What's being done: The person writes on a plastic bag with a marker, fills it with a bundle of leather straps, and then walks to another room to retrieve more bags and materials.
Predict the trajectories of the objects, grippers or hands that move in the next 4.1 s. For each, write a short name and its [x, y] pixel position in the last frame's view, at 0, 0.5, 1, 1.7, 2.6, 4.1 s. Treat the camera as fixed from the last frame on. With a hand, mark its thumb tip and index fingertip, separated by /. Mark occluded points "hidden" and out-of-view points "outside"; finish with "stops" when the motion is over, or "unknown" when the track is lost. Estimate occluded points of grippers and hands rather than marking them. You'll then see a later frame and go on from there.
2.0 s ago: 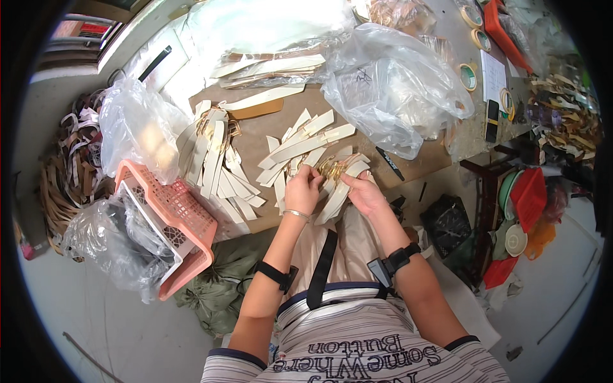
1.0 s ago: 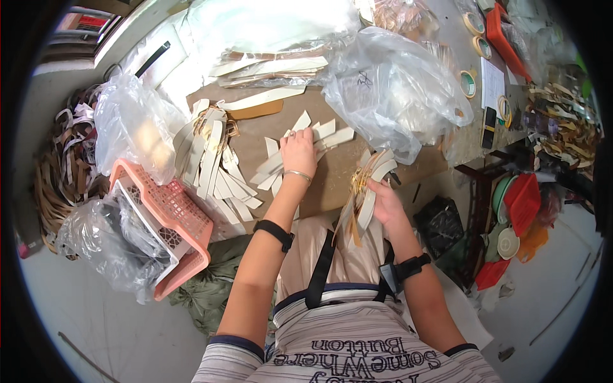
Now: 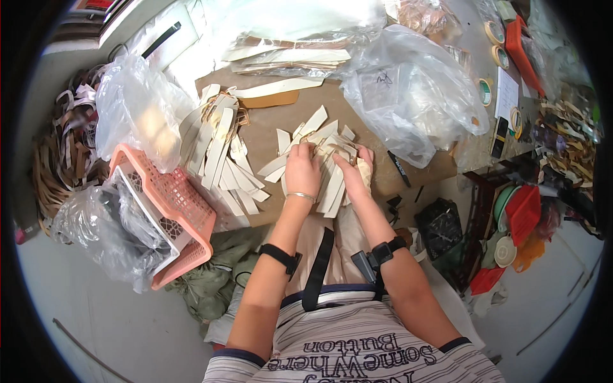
bundle of cream leather straps with gold buckles: [337, 170] [355, 183] [373, 201] [362, 193] [362, 196] [358, 202]
left hand: [318, 158]/[312, 147] [323, 165]/[317, 163] [347, 195]/[343, 195] [317, 143]/[309, 136] [306, 130]/[295, 126] [311, 159]/[302, 155]
right hand: [337, 154]/[351, 145] [365, 184]/[357, 165] [386, 198]/[376, 181] [363, 194]/[357, 176] [369, 194]/[353, 177] [363, 204]/[353, 183]

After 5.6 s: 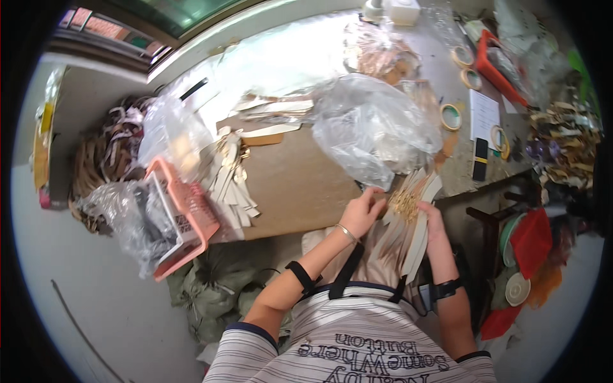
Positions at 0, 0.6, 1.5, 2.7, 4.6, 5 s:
bundle of cream leather straps with gold buckles: [406, 211] [324, 226] [361, 235] [346, 231] [309, 174] [309, 174]
translucent plastic bag: [374, 126] [374, 126] [374, 126] [310, 171] [342, 190] [332, 187]
flat cream leather strip with tan back: [262, 140] [262, 140] [262, 140] [262, 140] [277, 139] [276, 138]
left hand: [378, 202]/[376, 191] [305, 221]/[298, 190] [313, 188]/[310, 174] [290, 241]/[285, 233] [294, 145]/[295, 135] [275, 141]/[275, 128]
right hand: [418, 203]/[405, 200] [344, 226]/[332, 200] [387, 227]/[376, 215] [336, 243]/[319, 217] [353, 192]/[352, 184] [338, 200]/[334, 193]

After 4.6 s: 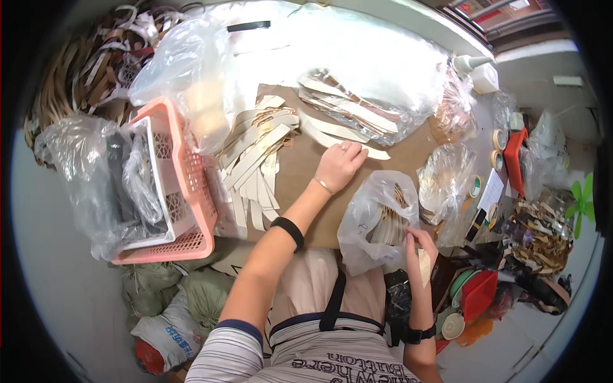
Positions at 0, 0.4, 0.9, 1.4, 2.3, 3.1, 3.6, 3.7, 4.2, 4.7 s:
bundle of cream leather straps with gold buckles: [256, 153] [256, 153] [256, 153] [254, 151] [257, 151] [323, 218] [327, 205] [323, 207] [319, 202] [323, 198]
translucent plastic bag: [379, 220] [377, 219] [373, 219] [378, 215] [387, 210] stops
flat cream leather strip: [335, 130] [331, 127] [337, 144] [342, 144] stops
flat cream leather strip with tan back: [343, 145] [332, 138] [330, 154] stops
left hand: [359, 161]/[366, 151] [325, 140]/[331, 125] [324, 161]/[342, 151] [268, 149]/[260, 138] [266, 153]/[255, 143] [253, 133]/[246, 128] [272, 151]/[263, 154] [256, 131]/[245, 132] [271, 160]/[262, 158] [288, 141]/[283, 132]
right hand: [409, 236]/[410, 228] [402, 244]/[402, 236] [394, 219]/[392, 212] [355, 235]/[352, 228] [318, 219]/[316, 210] [324, 209]/[326, 192] [328, 200]/[331, 185] [325, 204]/[326, 187] [320, 196]/[323, 183] [326, 192]/[328, 179]

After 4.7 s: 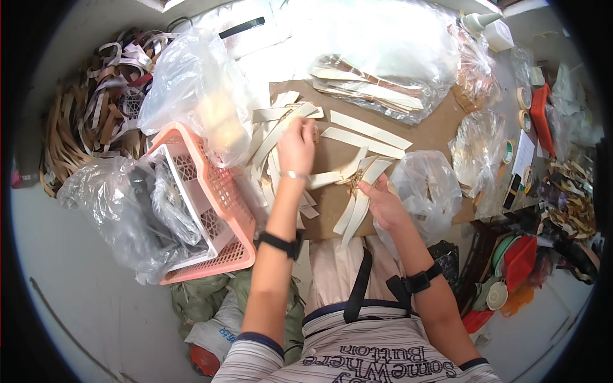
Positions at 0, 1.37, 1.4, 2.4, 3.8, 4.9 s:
bundle of cream leather straps with gold buckles: [358, 190] [368, 197] [365, 198] [366, 191] [354, 197] [371, 213]
left hand: [314, 136]/[306, 128] [347, 169]/[346, 152] [346, 168]/[344, 153] [347, 158]/[345, 159] [329, 180]/[322, 182] [357, 194]/[351, 192]
right hand: [361, 183]/[361, 169] [374, 191]/[374, 180] [372, 191]/[372, 179] [379, 186]/[374, 165] [367, 192]/[359, 174] [377, 205]/[363, 202]

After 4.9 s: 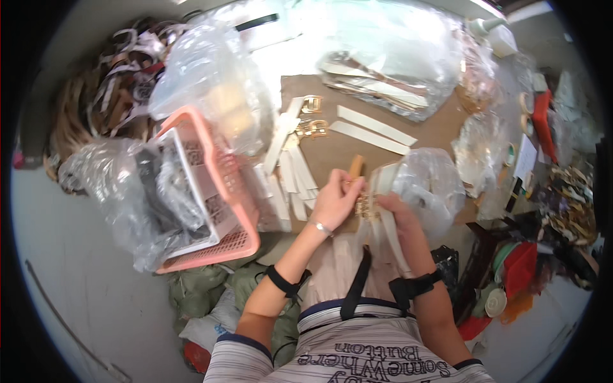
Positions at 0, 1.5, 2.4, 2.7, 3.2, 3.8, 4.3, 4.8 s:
bundle of cream leather straps with gold buckles: [371, 206] [372, 195] [380, 217] [396, 217] [366, 216] [369, 216] [376, 222] [380, 224]
left hand: [357, 185]/[350, 184] [318, 177]/[312, 179] [318, 187]/[315, 182] [283, 153]/[268, 152] [346, 214]/[344, 208] [339, 197]/[337, 195] [294, 176]/[289, 178] [264, 176]/[253, 179]
right hand: [376, 196]/[363, 194] [379, 188]/[367, 174] [383, 203]/[370, 200] [396, 210]/[386, 202] [373, 208]/[359, 196] [379, 206]/[366, 194] [383, 213]/[365, 197] [385, 218]/[368, 202]

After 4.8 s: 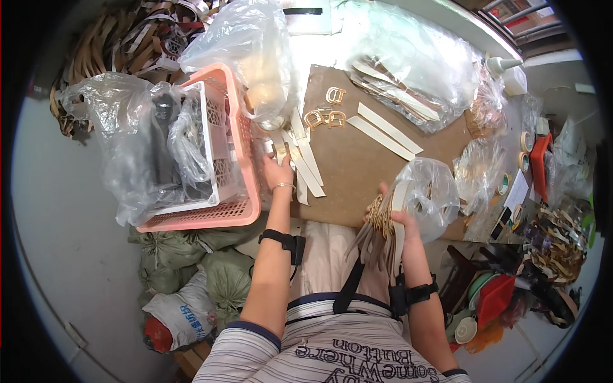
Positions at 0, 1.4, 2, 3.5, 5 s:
bundle of cream leather straps with gold buckles: [385, 220] [401, 218] [386, 221] [428, 244] [348, 208]
left hand: [281, 155]/[269, 155] [301, 149]/[292, 152] [362, 193]/[357, 185] [387, 124]/[387, 119] [352, 205]/[332, 176]
right hand: [392, 214]/[377, 198] [410, 216]/[401, 197] [400, 223]/[385, 202] [449, 243]/[436, 239] [346, 188]/[336, 186]

